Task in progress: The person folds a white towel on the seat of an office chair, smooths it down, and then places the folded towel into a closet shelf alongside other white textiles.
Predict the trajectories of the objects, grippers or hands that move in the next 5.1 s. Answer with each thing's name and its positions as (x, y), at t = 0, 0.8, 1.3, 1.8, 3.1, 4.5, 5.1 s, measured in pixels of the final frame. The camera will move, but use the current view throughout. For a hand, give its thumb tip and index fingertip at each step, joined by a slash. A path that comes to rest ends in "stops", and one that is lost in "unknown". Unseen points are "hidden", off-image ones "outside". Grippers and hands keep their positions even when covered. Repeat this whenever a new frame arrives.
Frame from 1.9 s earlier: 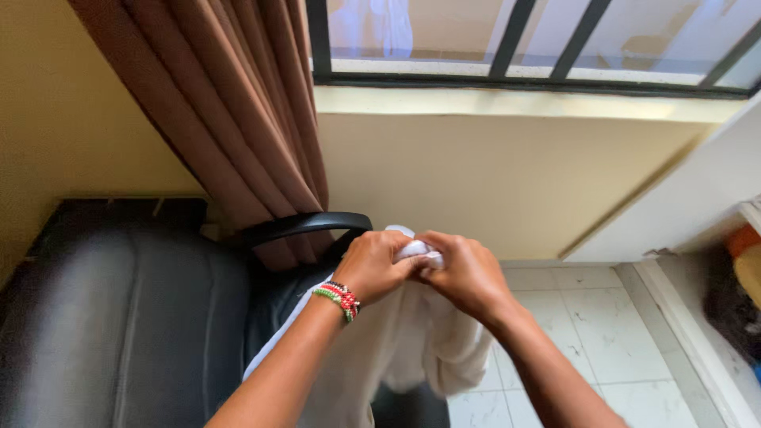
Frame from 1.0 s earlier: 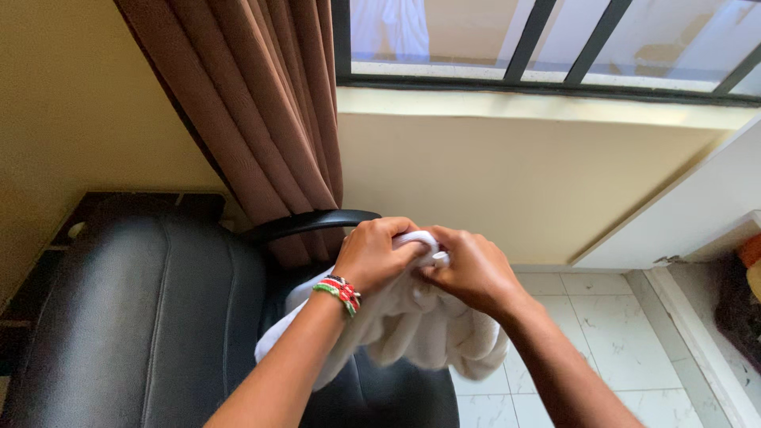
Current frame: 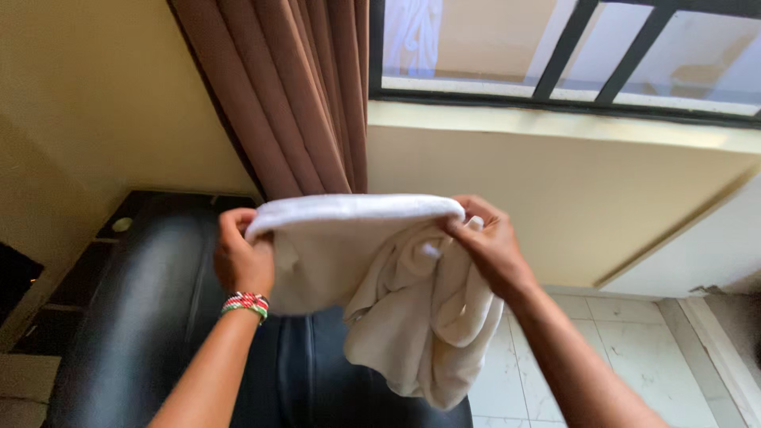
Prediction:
white towel: (398, 285) (418, 333) (397, 315) (401, 329) (411, 328) stops
left hand: (263, 234)/(255, 215) (380, 326)/(371, 306) (375, 268)/(372, 262) (390, 276)/(393, 268) (394, 387)/(389, 377) (426, 377)/(424, 373) (431, 379)/(428, 379)
right hand: (440, 219)/(437, 208) (469, 288)/(468, 297) (432, 287)/(437, 279) (404, 309)/(408, 289) (433, 376)/(437, 370) (435, 373)/(435, 372) (440, 373)/(440, 376)

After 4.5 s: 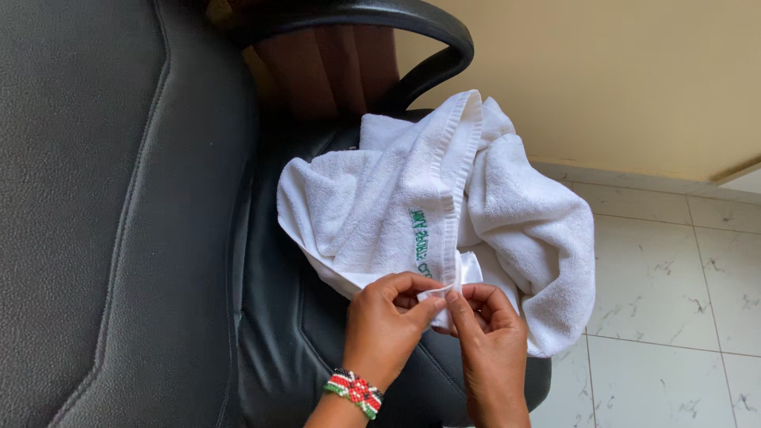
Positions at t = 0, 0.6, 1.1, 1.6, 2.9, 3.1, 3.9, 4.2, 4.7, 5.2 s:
white towel: (434, 220) (431, 220) (432, 217) (419, 239) (402, 224) (460, 58) hidden hidden hidden hidden
left hand: (440, 298)/(437, 291) (449, 303)/(443, 301) (450, 311)/(444, 288) (422, 350)/(421, 346) (269, 141)/(263, 141) outside unknown
right hand: (455, 294)/(453, 294) (464, 297)/(461, 302) (471, 302)/(455, 297) (430, 283)/(427, 269) (682, 210)/(647, 214) outside unknown

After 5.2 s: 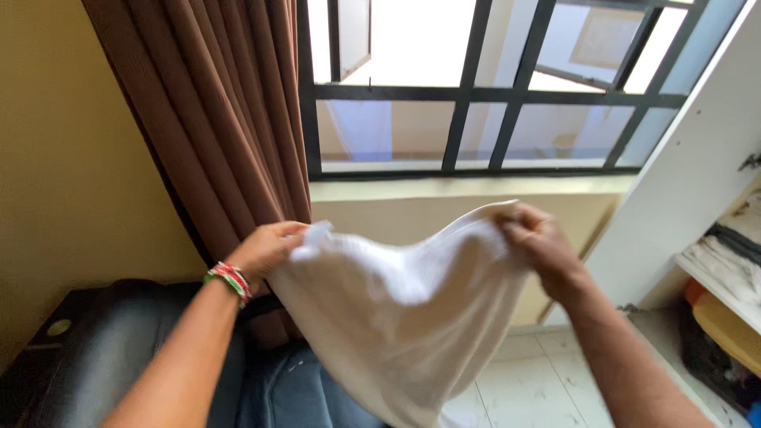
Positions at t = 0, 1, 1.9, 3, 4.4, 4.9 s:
white towel: (398, 327) (440, 325) (492, 313) (464, 336) (577, 354) (629, 337)
left hand: (311, 239)/(320, 237) (410, 230)/(422, 209) (480, 330)/(478, 312) (433, 279)/(436, 274) (492, 271)/(465, 273) (531, 276)/(515, 281)
right hand: (506, 225)/(493, 220) (468, 244)/(453, 247) (515, 229)/(501, 228) (535, 261)/(496, 267) (710, 275)/(688, 279) outside/(746, 278)

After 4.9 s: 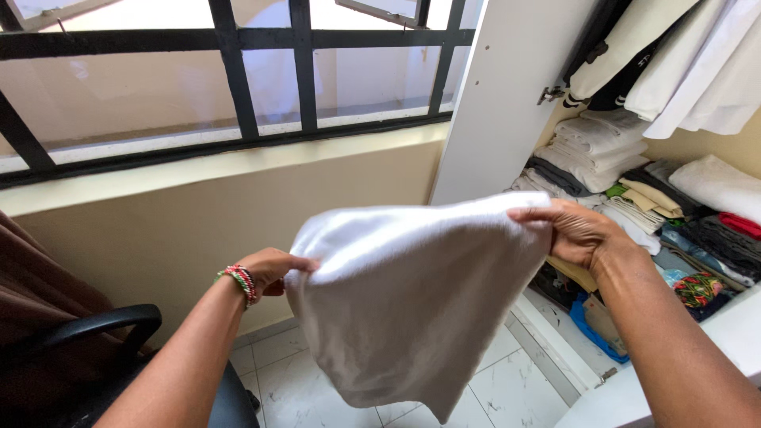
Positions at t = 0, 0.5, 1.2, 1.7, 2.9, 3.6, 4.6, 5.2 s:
white towel: (410, 303) (416, 263) (419, 277) (437, 276) (407, 297) (409, 276) (343, 349) (348, 350)
left hand: (315, 258)/(312, 263) (327, 166)/(343, 179) (306, 187)/(305, 182) (318, 214)/(326, 204) (377, 210)/(379, 208) (301, 205)/(294, 209) (245, 238)/(235, 254) (232, 240)/(250, 221)
right hand: (514, 214)/(506, 216) (558, 173)/(541, 166) (516, 188)/(509, 183) (527, 189)/(517, 183) (475, 195)/(470, 204) (520, 167)/(514, 167) (472, 246)/(469, 257) (490, 240)/(485, 248)

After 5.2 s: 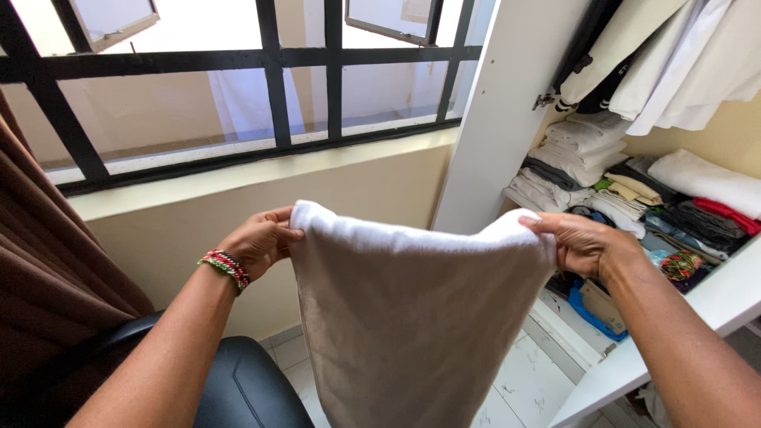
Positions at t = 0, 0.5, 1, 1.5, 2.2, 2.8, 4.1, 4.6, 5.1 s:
white towel: (410, 321) (417, 321) (410, 347) (419, 320) (450, 289) (465, 299) (462, 302) (438, 326) (406, 300)
left hand: (304, 231)/(314, 215) (299, 251)/(316, 229) (316, 292)/(337, 268) (340, 236)/(344, 235) (374, 207)/(378, 209) (399, 248)/(392, 226) (483, 266)/(461, 257) (432, 257)/(422, 255) (306, 264)/(312, 243)
right hand: (523, 219)/(516, 228) (518, 242)/(522, 249) (523, 297)/(498, 269) (526, 247)/(525, 237) (549, 246)/(548, 226) (557, 239)/(550, 237) (496, 244)/(483, 229) (470, 227)/(456, 237) (495, 198)/(490, 215)

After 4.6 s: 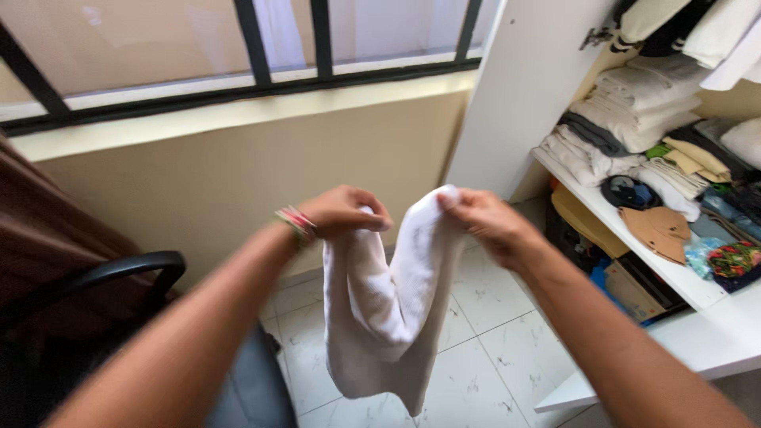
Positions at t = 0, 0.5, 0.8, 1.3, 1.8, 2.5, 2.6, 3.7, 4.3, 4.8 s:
white towel: (386, 309) (355, 275) (333, 262) (311, 299) (346, 277) (353, 237) (348, 236) (136, 311) (58, 286) outside
left hand: (387, 229)/(382, 224) (227, 225)/(249, 199) (218, 169)/(222, 137) (231, 196)/(228, 188) (244, 182)/(246, 164) (261, 163)/(243, 133) (253, 160)/(237, 133) outside outside outside
right hand: (441, 195)/(429, 206) (485, 160)/(478, 181) (465, 168)/(469, 188) (447, 241)/(434, 214) (504, 177)/(496, 164) (496, 191)/(504, 179) (488, 192)/(490, 178) (272, 178)/(274, 170) (160, 135)/(177, 79) (211, 233)/(218, 199)

